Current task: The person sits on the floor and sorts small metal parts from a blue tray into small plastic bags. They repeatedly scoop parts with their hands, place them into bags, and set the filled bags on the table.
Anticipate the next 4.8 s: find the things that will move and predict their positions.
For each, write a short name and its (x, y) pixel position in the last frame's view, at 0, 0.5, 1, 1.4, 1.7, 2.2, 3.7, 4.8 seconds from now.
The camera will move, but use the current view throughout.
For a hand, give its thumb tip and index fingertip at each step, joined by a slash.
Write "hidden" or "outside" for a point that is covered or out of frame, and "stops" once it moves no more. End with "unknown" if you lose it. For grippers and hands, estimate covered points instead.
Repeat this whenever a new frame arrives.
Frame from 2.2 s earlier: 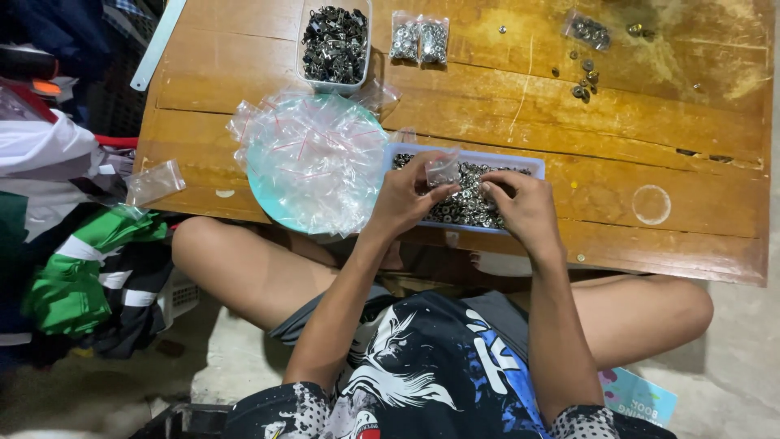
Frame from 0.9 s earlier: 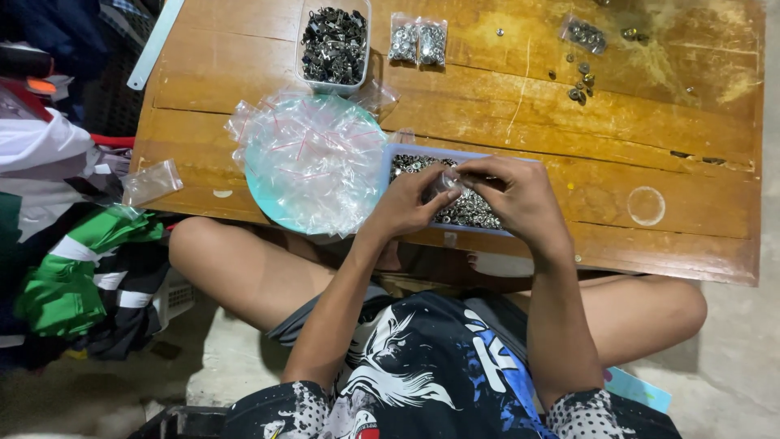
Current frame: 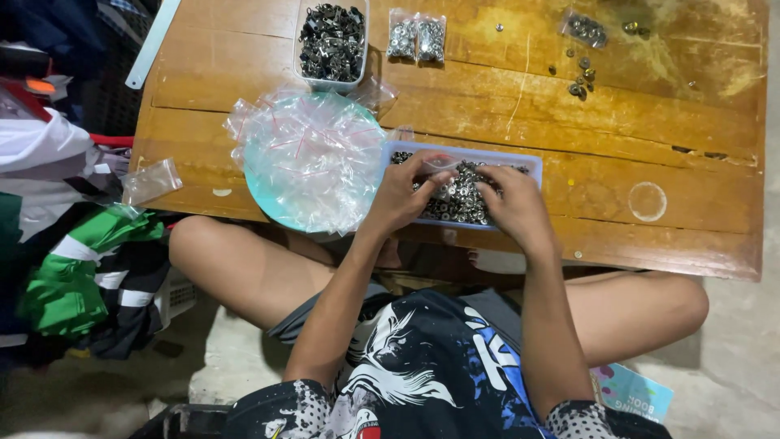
left hand: (453, 175)/(453, 157) (440, 161)/(439, 160) (442, 164)/(442, 160) (444, 166)/(441, 163) (453, 178)/(448, 166) (458, 191)/(461, 164) (454, 178)/(452, 165) (451, 184)/(445, 156)
right hand: (483, 184)/(473, 169) (476, 188)/(466, 179) (476, 188)/(471, 177) (476, 189)/(466, 173) (484, 167)/(477, 151) (465, 172)/(454, 157) (478, 177)/(474, 167) (471, 180)/(469, 165)

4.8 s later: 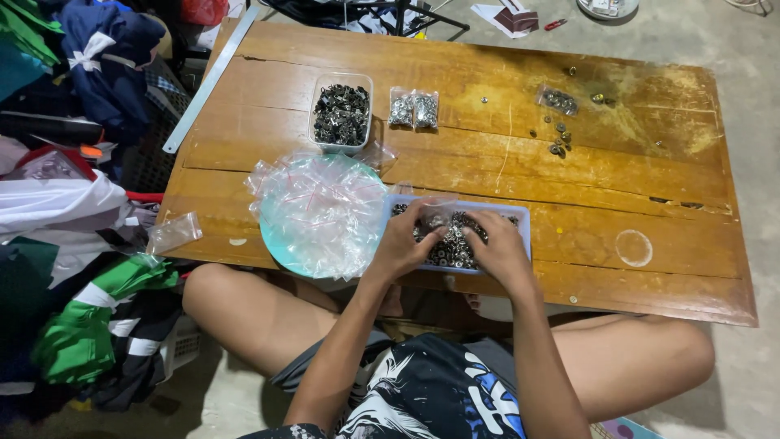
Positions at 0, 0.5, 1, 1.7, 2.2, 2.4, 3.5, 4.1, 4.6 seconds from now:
right hand: (467, 227)/(464, 214) (464, 225)/(457, 218) (475, 217)/(473, 207) (479, 202)/(468, 194) (459, 237)/(452, 223) (455, 233)/(451, 223) (463, 210)/(461, 201) (464, 211)/(459, 198) (445, 235)/(441, 221)

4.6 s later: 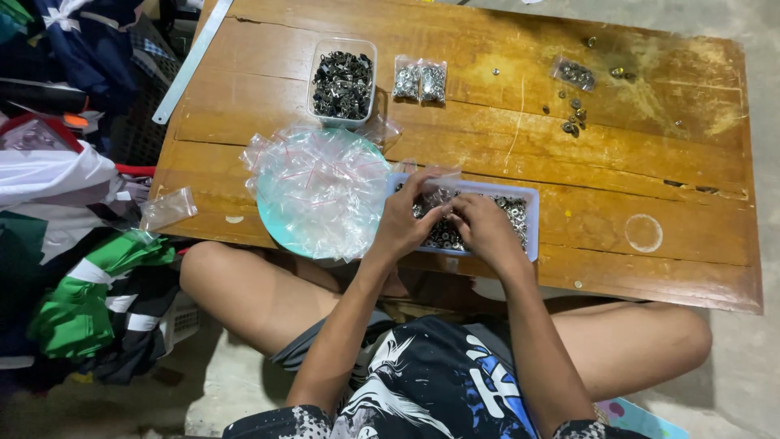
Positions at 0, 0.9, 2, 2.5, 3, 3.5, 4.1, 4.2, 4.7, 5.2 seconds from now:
left hand: (450, 208)/(440, 173) (448, 204)/(441, 195) (452, 207)/(446, 195) (444, 205)/(439, 184) (452, 209)/(444, 184) (454, 208)/(452, 189) (453, 210)/(445, 183) (449, 207)/(444, 182) (445, 202)/(436, 187) (450, 204)/(443, 191)
right hand: (450, 217)/(446, 202) (474, 217)/(465, 205) (477, 183)/(472, 175) (467, 218)/(462, 206) (472, 206)/(467, 194) (459, 190)/(456, 184) (478, 196)/(472, 189) (458, 207)/(459, 192) (469, 220)/(458, 213) (474, 206)/(469, 187)

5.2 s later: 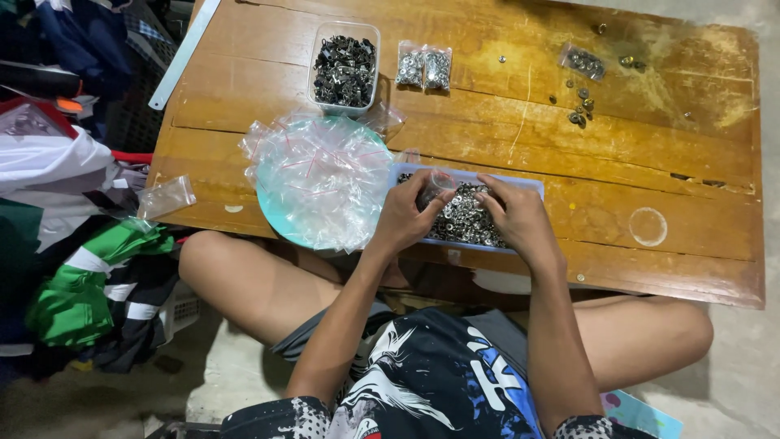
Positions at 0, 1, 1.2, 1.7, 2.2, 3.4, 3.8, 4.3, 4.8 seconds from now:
left hand: (455, 195)/(448, 181) (459, 210)/(456, 187) (461, 210)/(458, 185) (458, 202)/(456, 169) (456, 198)/(450, 170) (456, 197)/(458, 174) (458, 205)/(461, 177) (454, 204)/(454, 181) (454, 199)/(447, 169)
right hand: (479, 197)/(474, 177) (464, 183)/(452, 169) (473, 187)/(457, 169) (471, 198)/(467, 184) (469, 210)/(458, 201) (483, 184)/(477, 174) (471, 181)/(459, 169) (501, 180)/(490, 170) (465, 210)/(452, 200)

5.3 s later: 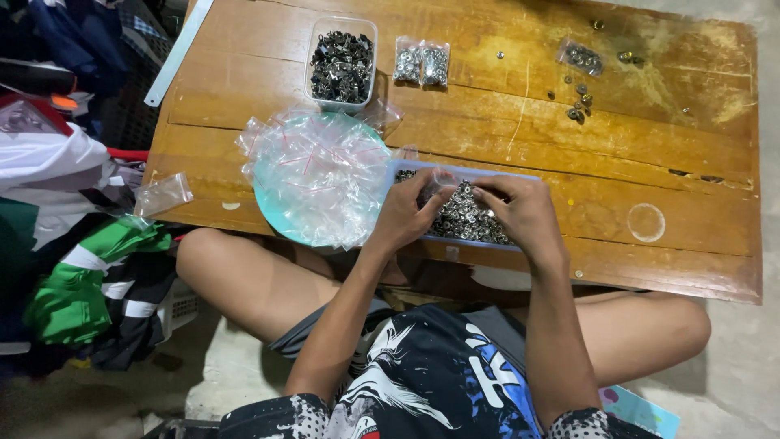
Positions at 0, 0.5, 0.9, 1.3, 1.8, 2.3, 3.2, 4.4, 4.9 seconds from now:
right hand: (477, 196)/(469, 186) (471, 185)/(457, 172) (474, 184)/(463, 167) (482, 195)/(475, 181) (461, 213)/(450, 199) (475, 186)/(469, 177) (477, 178)/(469, 161) (474, 202)/(464, 191) (460, 178)/(451, 168)

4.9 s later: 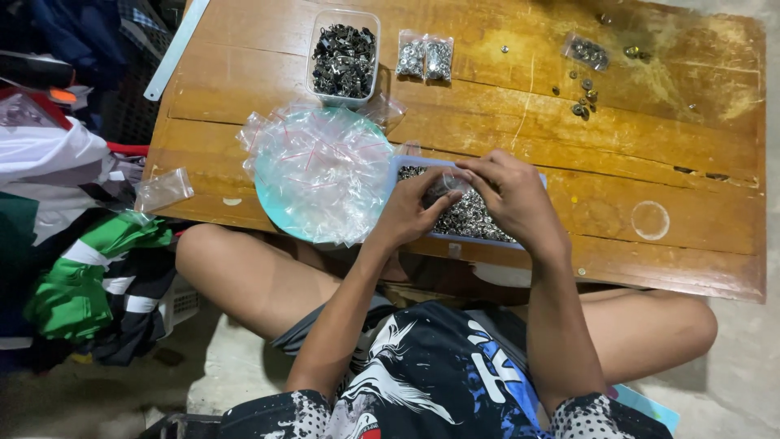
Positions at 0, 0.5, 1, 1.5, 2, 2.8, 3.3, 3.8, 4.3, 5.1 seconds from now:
left hand: (461, 196)/(463, 172) (458, 196)/(458, 179) (454, 182)/(454, 181) (463, 198)/(455, 172) (464, 200)/(457, 183) (452, 186)/(451, 164) (456, 184)/(451, 179) (469, 204)/(458, 183) (453, 189)/(449, 187) (456, 189)/(447, 168)
right hand: (465, 175)/(456, 164) (461, 182)/(452, 164) (453, 210)/(450, 187) (468, 198)/(460, 189) (474, 179)/(468, 169) (461, 197)/(457, 177) (478, 195)/(472, 184) (487, 183)/(472, 163) (487, 190)/(476, 176) (479, 194)/(475, 182)

